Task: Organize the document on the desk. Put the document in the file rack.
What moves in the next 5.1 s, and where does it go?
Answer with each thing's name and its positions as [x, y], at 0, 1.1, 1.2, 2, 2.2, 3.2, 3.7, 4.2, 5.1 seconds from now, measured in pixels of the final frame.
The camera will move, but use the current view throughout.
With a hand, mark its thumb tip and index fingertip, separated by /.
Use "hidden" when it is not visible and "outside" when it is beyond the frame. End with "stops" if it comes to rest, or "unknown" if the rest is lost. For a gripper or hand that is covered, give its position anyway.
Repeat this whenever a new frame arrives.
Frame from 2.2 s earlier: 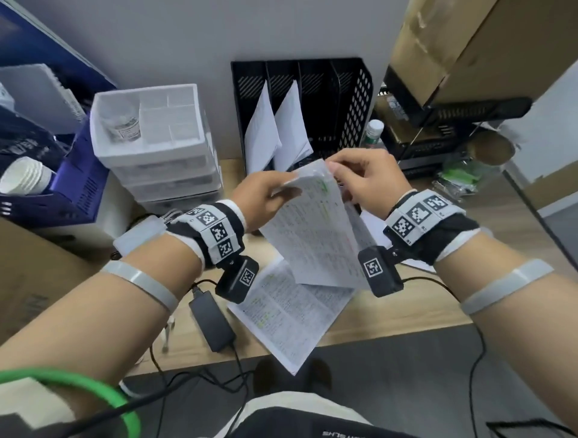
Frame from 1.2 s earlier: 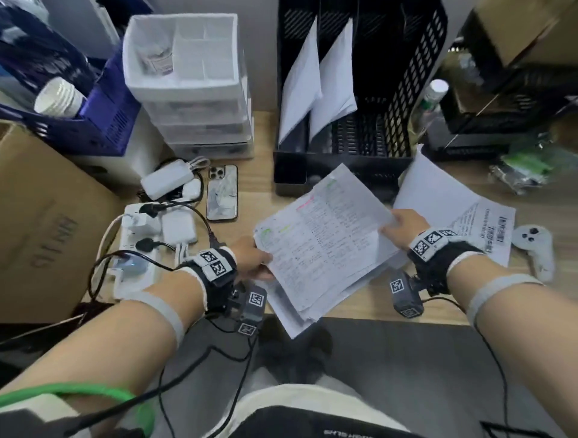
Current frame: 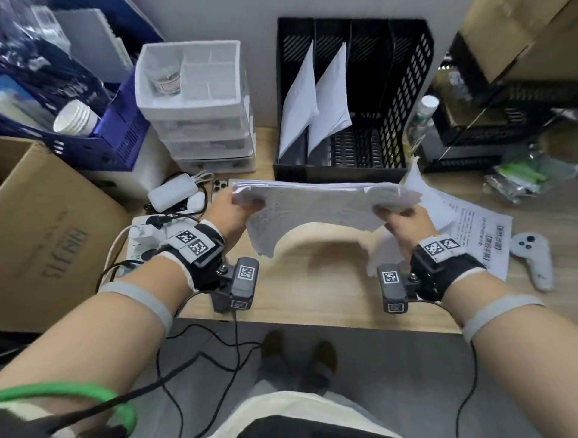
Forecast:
stack of highlighted papers: [323, 206] [326, 195] [327, 189] [364, 107] [406, 102] [391, 56] [366, 82] [366, 114] [366, 114]
printed papers with small pictures: [426, 203] [426, 203] [426, 203] [426, 203] [426, 203] [426, 203] [426, 203] [425, 140] [323, 207]
left hand: [267, 204]/[272, 197] [275, 198]/[274, 195] [272, 192]/[274, 187] [304, 143]/[302, 160] [319, 159]/[342, 132] [374, 150]/[353, 102] [364, 142]/[351, 116] [371, 174]/[365, 189] [299, 218]/[307, 214]
right hand: [373, 208]/[376, 201] [381, 194]/[379, 197] [392, 167]/[389, 174] [371, 105]/[393, 106] [368, 63]/[383, 88] [399, 59]/[405, 56] [373, 93]/[368, 93] [394, 170]/[416, 172] [358, 248]/[384, 244]

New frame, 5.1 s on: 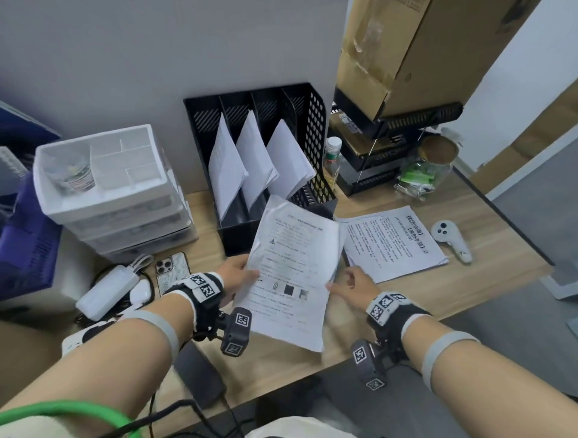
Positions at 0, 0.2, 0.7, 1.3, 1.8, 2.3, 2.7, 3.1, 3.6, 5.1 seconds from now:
printed papers with small pictures: [291, 271] [295, 268] [334, 259] [387, 246] [380, 243] [382, 214] [363, 203] [374, 158] [348, 134] [307, 148]
left hand: [260, 275]/[266, 267] [257, 282]/[264, 274] [302, 251]/[308, 247] [347, 233]/[340, 246] [347, 255]/[349, 244] [338, 228]/[338, 224] [341, 220]/[342, 225] [339, 205]/[357, 181] [356, 226]/[316, 167] [325, 170]/[317, 179]
right hand: [323, 285]/[342, 271] [327, 294]/[330, 284] [367, 277]/[367, 285] [403, 265]/[400, 270] [395, 263]/[396, 272] [414, 236]/[412, 233] [403, 199]/[424, 198] [372, 147]/[378, 147] [365, 137]/[361, 125] [325, 151]/[315, 147]

